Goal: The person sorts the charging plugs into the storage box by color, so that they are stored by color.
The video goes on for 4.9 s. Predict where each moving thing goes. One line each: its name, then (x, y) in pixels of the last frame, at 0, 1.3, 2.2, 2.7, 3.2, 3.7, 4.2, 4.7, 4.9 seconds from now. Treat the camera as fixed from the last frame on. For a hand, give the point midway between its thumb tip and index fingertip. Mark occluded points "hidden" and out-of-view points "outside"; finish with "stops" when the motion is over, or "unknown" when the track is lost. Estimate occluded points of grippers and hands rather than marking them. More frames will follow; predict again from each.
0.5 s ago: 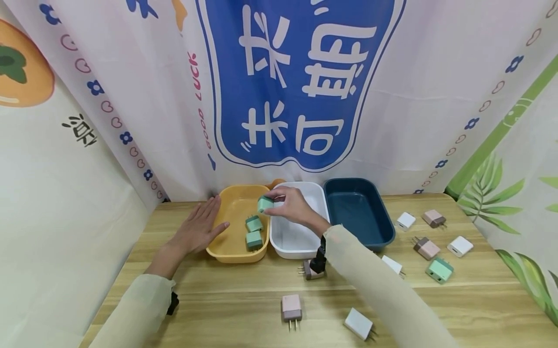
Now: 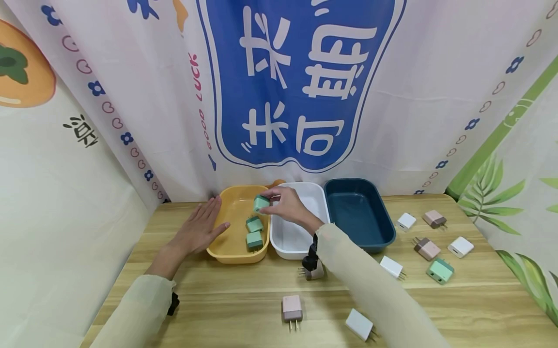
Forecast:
right hand: (252, 203) (257, 201) (270, 205) (279, 209) (288, 214) (299, 218) (314, 220) (332, 224) (340, 227)

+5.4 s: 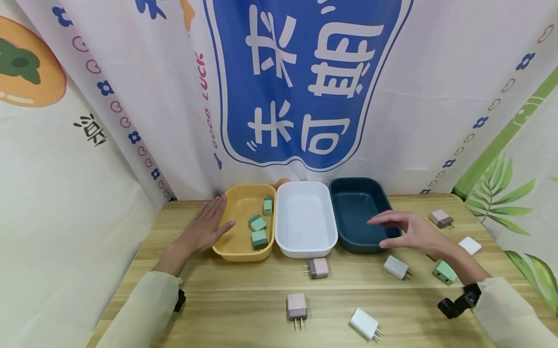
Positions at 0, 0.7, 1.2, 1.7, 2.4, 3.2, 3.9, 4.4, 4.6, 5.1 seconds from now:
green charging plug: (446, 273) (446, 273) (446, 273) (446, 273) (446, 273) (449, 274) (448, 274) (446, 270) (442, 265) (431, 256)
right hand: (367, 233) (394, 243) (411, 249) (425, 254) (435, 262) (436, 273) (435, 273) (433, 268) (430, 264) (419, 255)

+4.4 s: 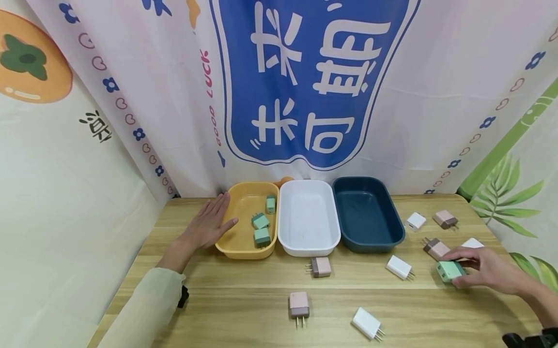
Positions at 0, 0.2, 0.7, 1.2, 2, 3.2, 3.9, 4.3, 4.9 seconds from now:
green charging plug: (451, 271) (447, 266) (435, 256) (421, 247) (391, 235) (346, 227) (325, 228) (313, 228) (293, 226)
right hand: (437, 269) (433, 264) (423, 256) (408, 247) (378, 237) (333, 229) (312, 230) (301, 229) (281, 227)

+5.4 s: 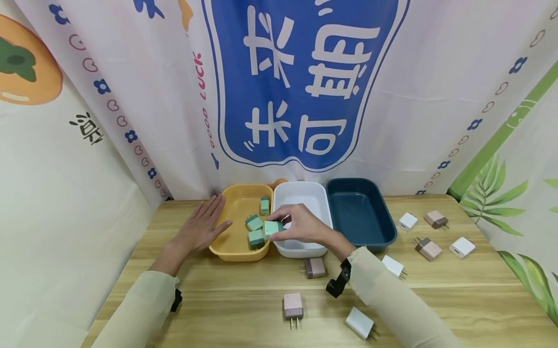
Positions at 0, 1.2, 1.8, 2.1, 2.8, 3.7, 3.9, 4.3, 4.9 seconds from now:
green charging plug: (273, 229) (254, 235) (240, 245) stops
right hand: (260, 230) (240, 236) (239, 236) (243, 237) (257, 245) (278, 270) (282, 276) (286, 286) (286, 299)

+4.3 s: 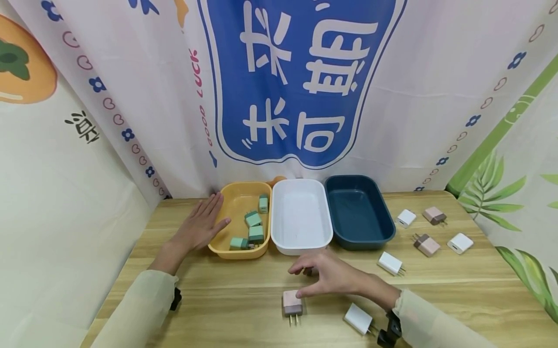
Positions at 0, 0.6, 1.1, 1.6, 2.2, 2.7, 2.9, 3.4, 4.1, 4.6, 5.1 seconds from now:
pink charging plug: (292, 303) (292, 303) (292, 303) (292, 302) (292, 295) (291, 281) (293, 269) (295, 241) (297, 217) (295, 211) (294, 208)
right hand: (285, 284) (285, 297) (284, 302) (285, 300) (286, 293) (285, 280) (285, 269) (289, 241) (291, 217) (289, 210) (288, 206)

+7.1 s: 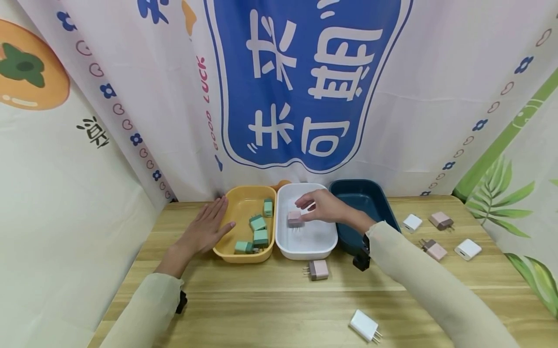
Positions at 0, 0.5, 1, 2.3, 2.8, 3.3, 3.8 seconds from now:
right hand: (289, 213) (296, 217) (307, 222) (324, 258) (321, 273) (317, 271) (314, 272)

